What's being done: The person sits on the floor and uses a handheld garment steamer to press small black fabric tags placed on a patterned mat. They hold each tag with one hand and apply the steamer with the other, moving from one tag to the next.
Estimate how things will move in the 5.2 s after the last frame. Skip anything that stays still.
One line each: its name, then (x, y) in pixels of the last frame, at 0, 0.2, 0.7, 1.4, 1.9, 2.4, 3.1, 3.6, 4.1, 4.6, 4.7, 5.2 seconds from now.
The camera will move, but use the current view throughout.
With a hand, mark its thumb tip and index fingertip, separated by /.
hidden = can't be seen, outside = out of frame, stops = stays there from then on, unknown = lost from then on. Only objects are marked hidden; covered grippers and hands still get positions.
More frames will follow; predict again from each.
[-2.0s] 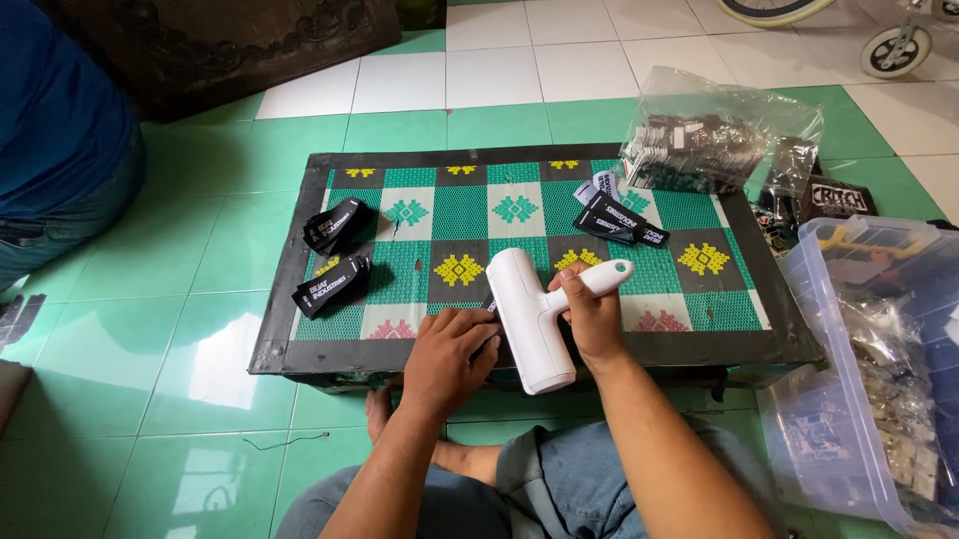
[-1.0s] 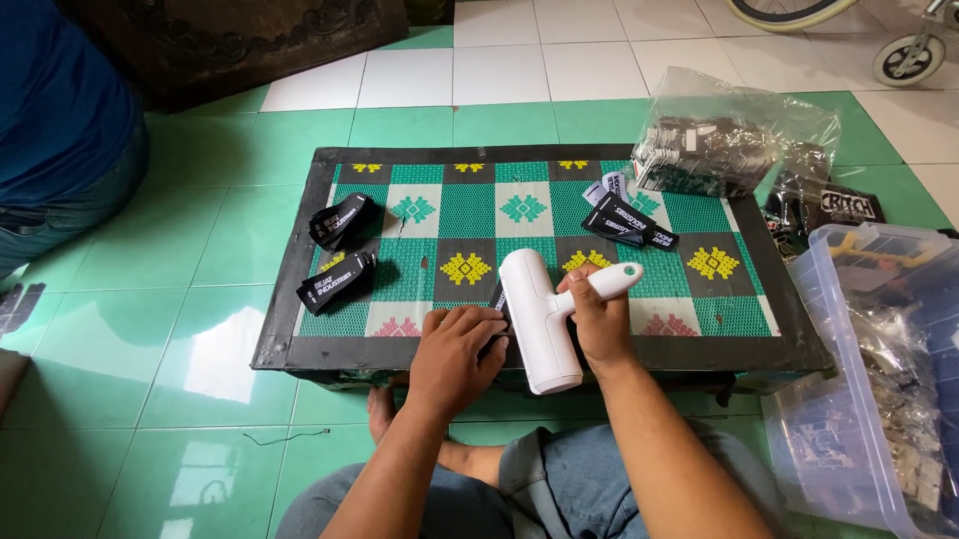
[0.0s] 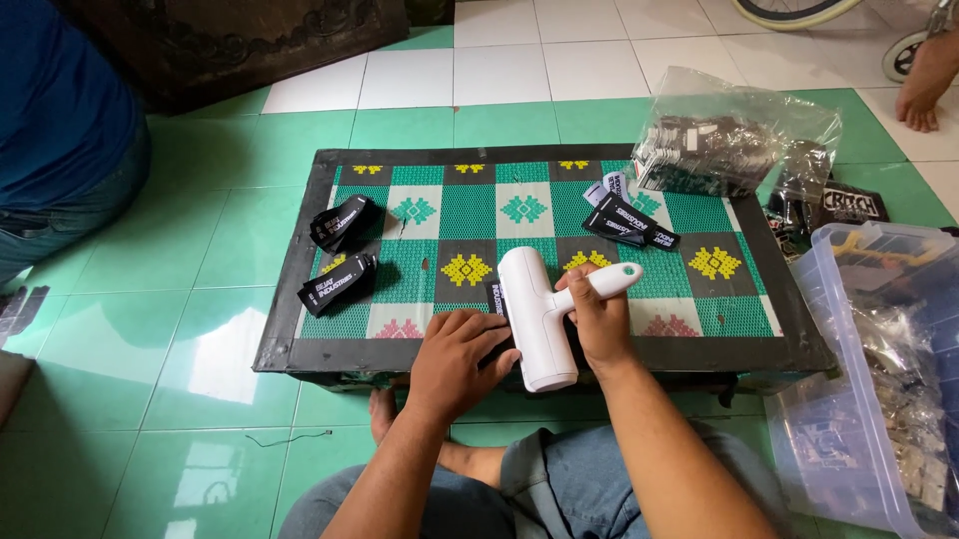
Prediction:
white handheld steamer: (548, 311) (549, 310) (553, 308) (550, 311) (548, 312) (546, 316) (551, 317) (548, 311) (564, 303) (579, 289) stops
black fabric tag with white lettering: (499, 310) (501, 310) (505, 315) (503, 314) (500, 314) (502, 318) (502, 315) (503, 321) (509, 327) (511, 334) (493, 329) (474, 321)
left hand: (514, 350)/(508, 335) (515, 353)/(511, 339) (513, 349)/(510, 340) (513, 347)/(510, 342) (513, 346)/(509, 341) (513, 346)/(509, 341) (514, 350)/(509, 344) (517, 355)/(508, 340) (518, 369)/(513, 343) (513, 365)/(514, 362) (497, 352)/(497, 352) (483, 328)/(479, 303)
right hand: (575, 270)/(559, 290) (575, 268)/(559, 288) (581, 269)/(567, 287) (576, 273)/(564, 292) (576, 272)/(564, 292) (568, 274)/(557, 294) (572, 275)/(562, 291) (577, 272)/(565, 293) (599, 267)/(585, 282) (626, 257)/(597, 272) (625, 257)/(596, 271) (618, 257)/(592, 272)

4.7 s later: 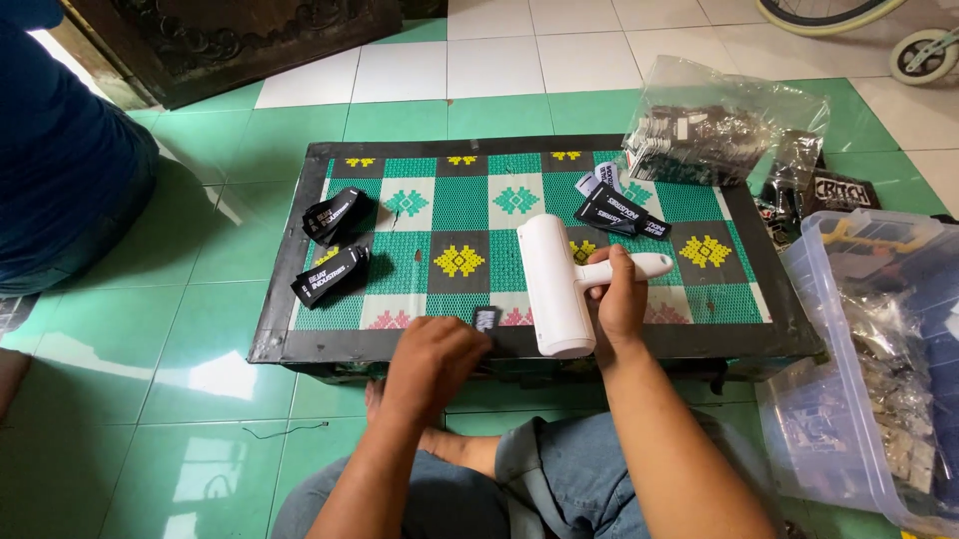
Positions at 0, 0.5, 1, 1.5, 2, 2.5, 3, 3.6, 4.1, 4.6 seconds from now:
white handheld steamer: (568, 281) (564, 285) (561, 285) (562, 287) (577, 291) (658, 267) (640, 267) stops
black fabric tag with white lettering: (484, 322) (465, 314) (448, 313) (332, 262) (325, 274) stops
black fabric tag with white lettering: hidden hidden hidden hidden hidden hidden (589, 210) (590, 209) (572, 219) (462, 235)
left hand: (488, 345)/(488, 345) (474, 321)/(470, 296) (431, 322)/(414, 308) (313, 278)/(310, 260) (477, 277)/(480, 268) (583, 246)/(591, 233) (577, 242)/(579, 239) (572, 244)/(577, 238) (548, 224)/(552, 217) (460, 245)/(462, 228)
right hand: (615, 249)/(586, 264) (607, 249)/(583, 265) (605, 248)/(580, 263) (604, 248)/(579, 266) (631, 249)/(591, 270) (723, 230)/(682, 247) (699, 232)/(666, 250) (696, 232)/(663, 252) stops

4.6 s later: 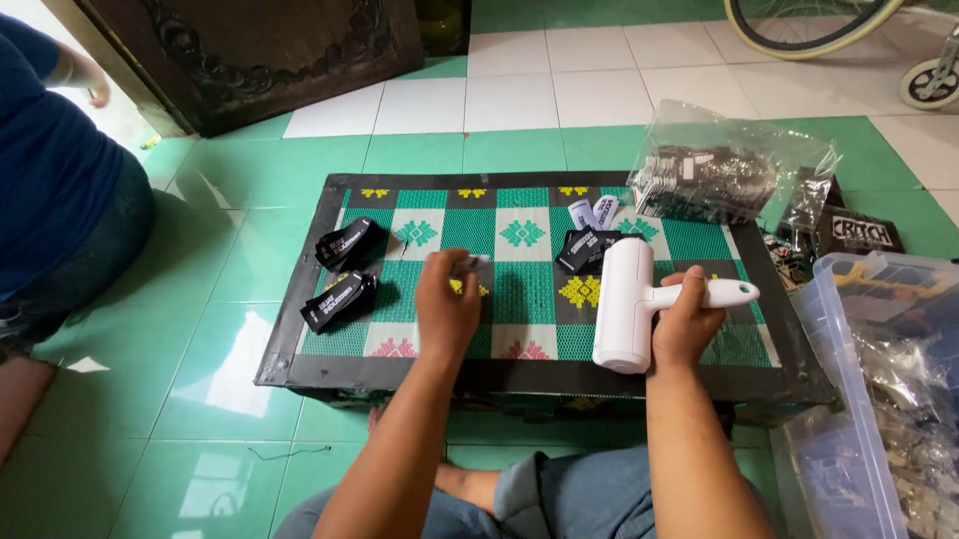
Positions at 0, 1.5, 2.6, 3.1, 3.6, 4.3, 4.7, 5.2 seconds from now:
white handheld steamer: (640, 302) (643, 302) (546, 334) (564, 335) (548, 349) (540, 348) (559, 347) (547, 349)
black fabric tag with white lettering: (470, 265) (507, 313) (503, 331) stops
left hand: (468, 275)/(470, 258) (508, 319)/(500, 306) (501, 350)/(506, 337) stops
right hand: (693, 271)/(662, 289) (698, 269)/(663, 287) (572, 297)/(560, 311) (587, 299)/(578, 312) (571, 309)/(559, 327) (566, 310)/(554, 329) (579, 306)/(569, 325) (569, 306)/(558, 327)

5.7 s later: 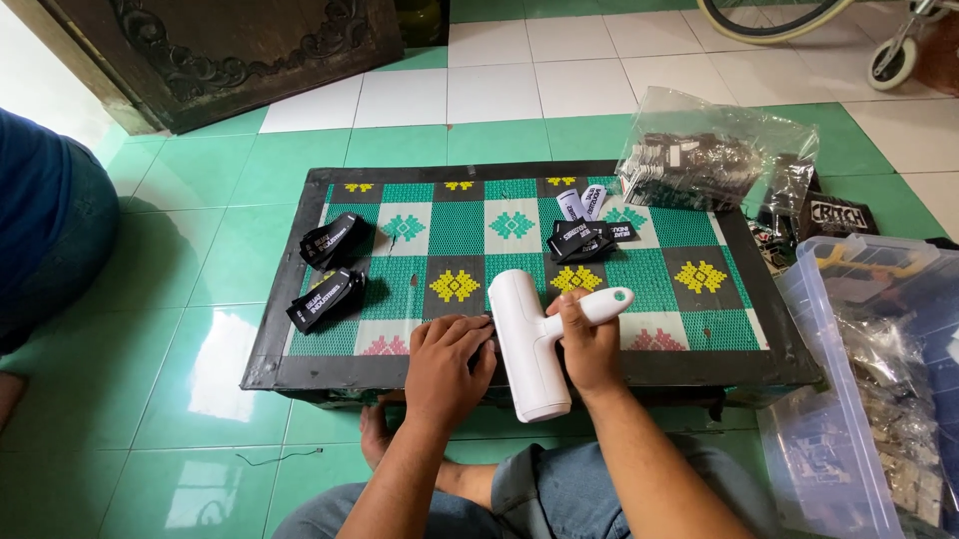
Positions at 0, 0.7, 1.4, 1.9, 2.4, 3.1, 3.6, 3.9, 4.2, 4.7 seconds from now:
white handheld steamer: (539, 337) (536, 340) (539, 335) (538, 334) (551, 330) (542, 328) (555, 329) (572, 323) (539, 334) (574, 332)
right hand: (567, 298)/(553, 315) (556, 300)/(545, 321) (562, 295)/(549, 313) (561, 299)/(548, 315) (585, 291)/(568, 309) (577, 289)/(560, 307) (577, 296)/(568, 309) (606, 288)/(592, 305) (560, 298)/(552, 314) (594, 298)/(586, 312)

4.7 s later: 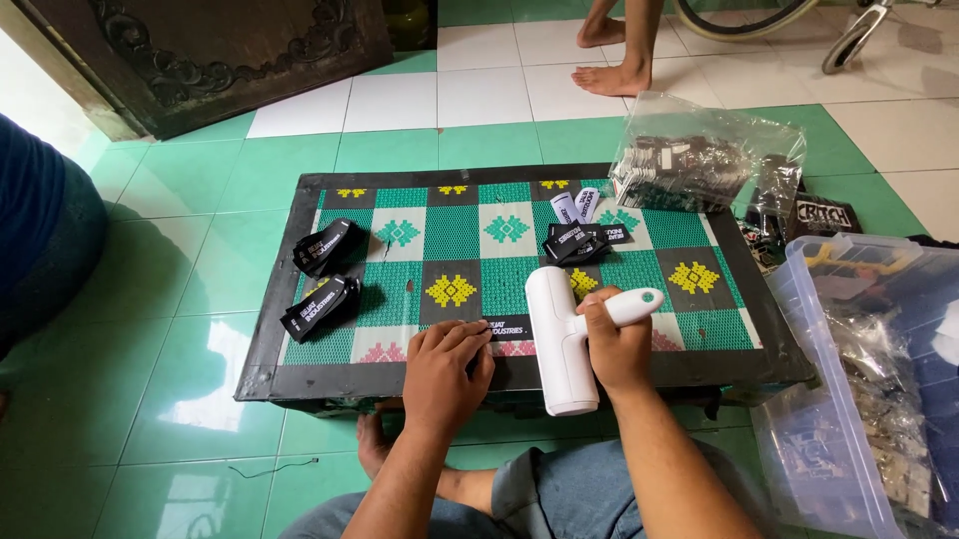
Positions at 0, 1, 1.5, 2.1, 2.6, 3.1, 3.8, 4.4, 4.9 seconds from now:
white handheld steamer: (571, 334) (535, 343) (542, 342) (543, 341) (564, 328) (564, 328) (541, 329) (536, 334) (538, 336)
black fabric tag with white lettering: (498, 328) (487, 328) (491, 330) (492, 330) (492, 314) (483, 314) (488, 331) stops
left hand: (487, 348)/(491, 336) (488, 348)/(491, 336) (488, 348)/(491, 334) (487, 347)/(490, 335) (486, 347)/(489, 334) (490, 348)/(488, 329) (493, 358)/(490, 295) (495, 356)/(475, 286) (493, 359)/(479, 291)
right hand: (590, 299)/(582, 313) (564, 305)/(550, 320) (562, 303)/(553, 320) (561, 302)/(554, 320) (589, 291)/(578, 307) (592, 289)/(578, 306) (577, 288)/(558, 308) (560, 292)/(546, 310) (557, 296)/(548, 315)

